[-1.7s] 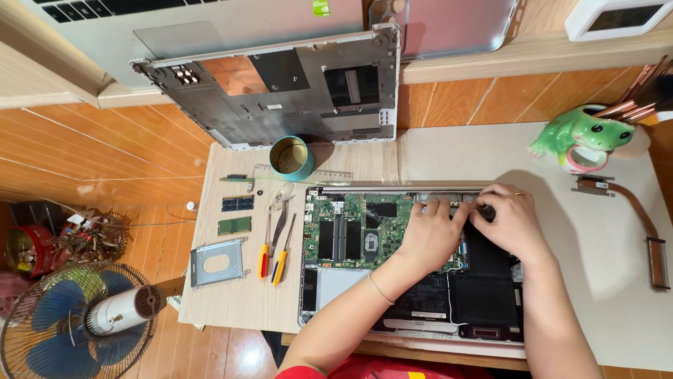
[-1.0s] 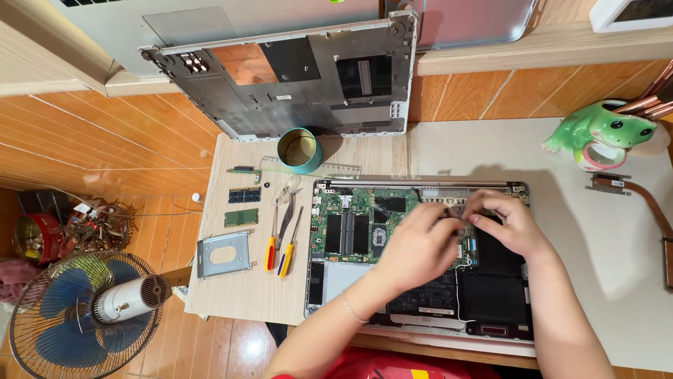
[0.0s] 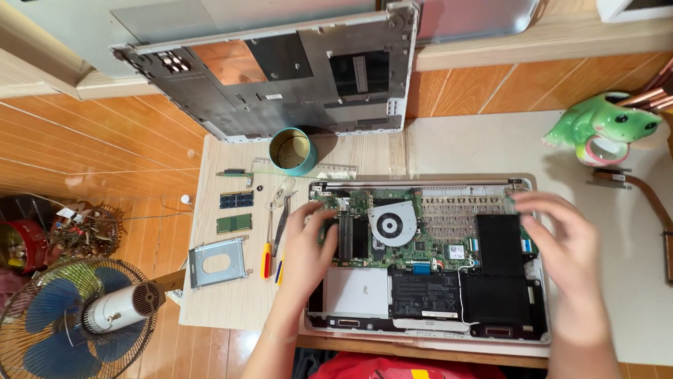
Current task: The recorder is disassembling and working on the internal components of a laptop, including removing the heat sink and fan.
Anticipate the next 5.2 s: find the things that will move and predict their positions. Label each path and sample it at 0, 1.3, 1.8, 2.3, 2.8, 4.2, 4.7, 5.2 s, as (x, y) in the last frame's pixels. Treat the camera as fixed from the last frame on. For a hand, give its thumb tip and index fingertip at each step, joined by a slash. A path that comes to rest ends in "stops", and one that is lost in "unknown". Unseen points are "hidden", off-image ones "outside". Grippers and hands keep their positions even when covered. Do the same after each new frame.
open laptop with exposed motherboard: (425, 259) (406, 248) stops
red and yellow screwdriver: (267, 251) (267, 251) (267, 242) (269, 244) (265, 243) (324, 280) (409, 256) hidden
left hand: (334, 229)/(331, 211) (326, 263)/(313, 237) (287, 262)/(283, 249) (283, 265)/(282, 254) (282, 258)/(278, 252) (306, 279)/(322, 279) (404, 259)/(404, 248) (442, 259)/(439, 254)
right hand: (522, 220)/(519, 207) (522, 269)/(526, 251) (524, 269)/(520, 258) (523, 268)/(521, 258) (521, 267)/(518, 258) (526, 266)/(529, 249) (470, 230)/(461, 222) (467, 248)/(468, 241)

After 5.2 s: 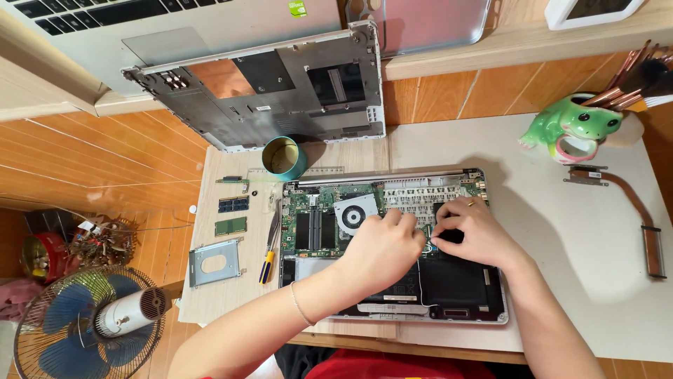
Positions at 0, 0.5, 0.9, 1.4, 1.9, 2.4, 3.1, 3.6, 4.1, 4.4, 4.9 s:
left hand: (406, 249)/(404, 244) (415, 245)/(414, 239) (419, 245)/(416, 240) (432, 256)/(427, 250) (429, 251)/(425, 246) (427, 251)/(421, 247) (463, 245)/(462, 233) (452, 240)/(460, 229) (455, 239)/(454, 234) (452, 240)/(453, 237) (466, 241)/(465, 232)
right hand: (439, 244)/(440, 237) (440, 245)/(440, 237) (437, 247)/(438, 235) (441, 244)/(436, 227) (442, 246)/(435, 223) (440, 247)/(436, 227) (440, 246)/(438, 220) (439, 240)/(442, 226) (437, 234)/(441, 222) stops

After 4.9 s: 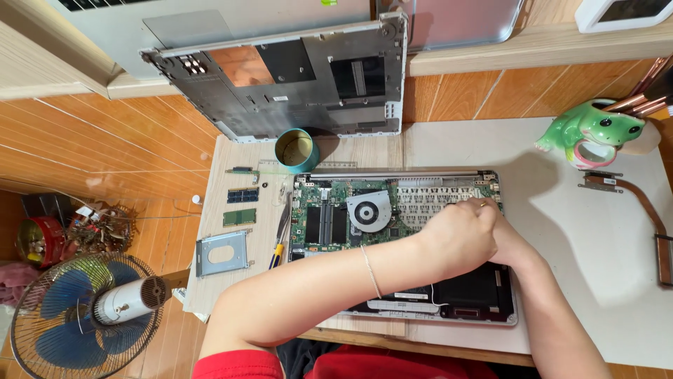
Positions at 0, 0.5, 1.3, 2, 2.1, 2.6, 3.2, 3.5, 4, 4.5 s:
red and yellow screwdriver: hidden hidden hidden hidden hidden hidden hidden (384, 228) (338, 232) (308, 220)
left hand: (486, 243)/(484, 234) (469, 236)/(467, 234) (469, 240)/(467, 241) (470, 243)/(470, 238) (469, 241)/(467, 240) (456, 240)/(456, 239) (416, 229)/(402, 227) (382, 226)/(373, 228) (327, 231)/(328, 229) (295, 221)/(300, 219)
right hand: (455, 235)/(456, 220) (456, 240)/(458, 227) (454, 237)/(456, 222) (455, 238)/(457, 226) (453, 240)/(455, 230) (450, 241)/(451, 225) (457, 242)/(445, 240) (455, 241)/(443, 241) (452, 240)/(443, 237) (452, 238)/(443, 232)

